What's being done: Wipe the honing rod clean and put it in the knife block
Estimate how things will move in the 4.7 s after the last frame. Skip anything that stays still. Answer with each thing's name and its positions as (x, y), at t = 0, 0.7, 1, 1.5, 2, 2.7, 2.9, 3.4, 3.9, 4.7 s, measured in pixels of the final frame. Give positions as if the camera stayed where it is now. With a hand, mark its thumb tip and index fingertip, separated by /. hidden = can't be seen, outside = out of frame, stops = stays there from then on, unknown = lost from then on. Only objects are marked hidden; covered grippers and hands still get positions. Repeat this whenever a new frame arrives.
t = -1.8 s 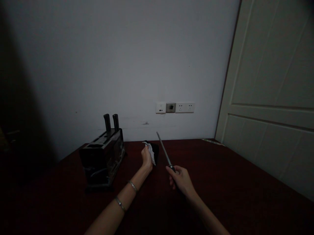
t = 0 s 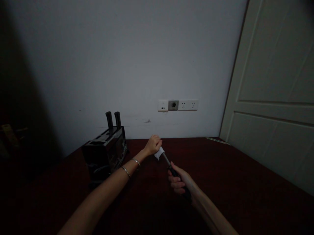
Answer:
black-handled honing rod: (168, 162) (168, 165) (169, 166) (172, 163) (171, 162) (173, 161) (173, 161) (171, 159) (173, 158) (172, 155)
white and black wiping cloth: (159, 152) (159, 158) (162, 160) (169, 166) (169, 166) (169, 163) (167, 158) (158, 140) (152, 138) (163, 150)
left hand: (163, 142)/(159, 147) (164, 147)/(160, 153) (166, 148)/(162, 156) (175, 154)/(171, 161) (175, 154)/(170, 160) (175, 151)/(170, 157) (173, 147)/(168, 151) (162, 131)/(159, 135) (149, 130)/(152, 135) (160, 150)/(161, 149)
right hand: (169, 161)/(171, 173) (168, 163)/(170, 175) (169, 161)/(170, 174) (173, 159)/(173, 172) (173, 158)/(172, 171) (175, 160)/(173, 170) (174, 158)/(173, 170) (173, 158)/(172, 172) (175, 159)/(173, 169) (174, 162)/(171, 167)

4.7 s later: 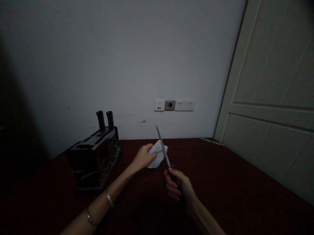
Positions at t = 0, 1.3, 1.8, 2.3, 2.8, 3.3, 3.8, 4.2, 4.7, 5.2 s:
white and black wiping cloth: (158, 154) (166, 161) (167, 161) (166, 161) (165, 161) (167, 162) (163, 162) (159, 160) (161, 161) (161, 160)
left hand: (155, 154)/(156, 153) (163, 167)/(169, 162) (164, 167)/(169, 162) (161, 164)/(168, 162) (159, 164)/(166, 163) (160, 166)/(168, 164) (160, 164)/(166, 163) (157, 159)/(160, 157) (160, 164)/(164, 163) (159, 163)/(163, 162)

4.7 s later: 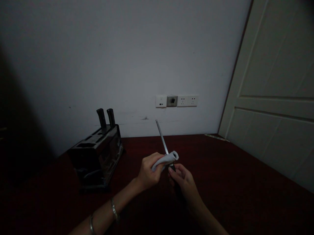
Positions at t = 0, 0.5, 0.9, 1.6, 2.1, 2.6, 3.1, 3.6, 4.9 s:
white and black wiping cloth: (165, 159) (165, 159) (166, 160) (164, 161) (163, 161) (163, 162) (160, 159) (159, 156) (169, 163)
left hand: (164, 163)/(168, 162) (162, 162)/(167, 161) (164, 164)/(169, 162) (164, 163)/(167, 162) (164, 163)/(167, 163) (163, 164)/(166, 163) (159, 158)/(162, 157) (157, 155)/(160, 156) (166, 166)/(172, 163)

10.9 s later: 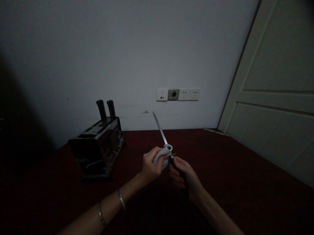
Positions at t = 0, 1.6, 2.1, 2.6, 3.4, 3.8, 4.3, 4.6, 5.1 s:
black-handled honing rod: (168, 149) (171, 150) (173, 149) (171, 149) (101, 93) (77, 65) (79, 80) (79, 85) (81, 88)
white and black wiping cloth: (163, 154) (160, 187) (153, 183) stops
left hand: (164, 156)/(166, 154) (169, 193)/(172, 187) (171, 163)/(171, 158) (179, 187)/(183, 175) outside/(96, 29) outside/(62, 8) (66, 30)/(67, 40) (72, 42)/(71, 49) (76, 48)/(74, 55)
right hand: (174, 159)/(174, 166) (175, 157)/(170, 160) (175, 158)/(170, 158) (172, 158)/(168, 159) (167, 165)/(162, 172) (160, 168)/(157, 175) (147, 183)/(146, 194) stops

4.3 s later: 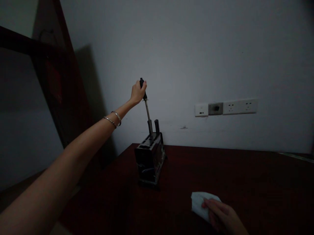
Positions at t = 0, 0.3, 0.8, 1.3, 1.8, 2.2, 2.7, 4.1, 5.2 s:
black-handled honing rod: (147, 106) (146, 109) (147, 111) (148, 111) (147, 111) (147, 110) (147, 111) (149, 119) (150, 132)
left hand: (145, 82)/(144, 86) (146, 86)/(145, 90) (148, 89)/(146, 92) (148, 89)/(147, 92) (148, 89)/(146, 92) (148, 89)/(146, 92) (149, 89)/(147, 92) (150, 98)/(148, 101) (151, 114)/(148, 118)

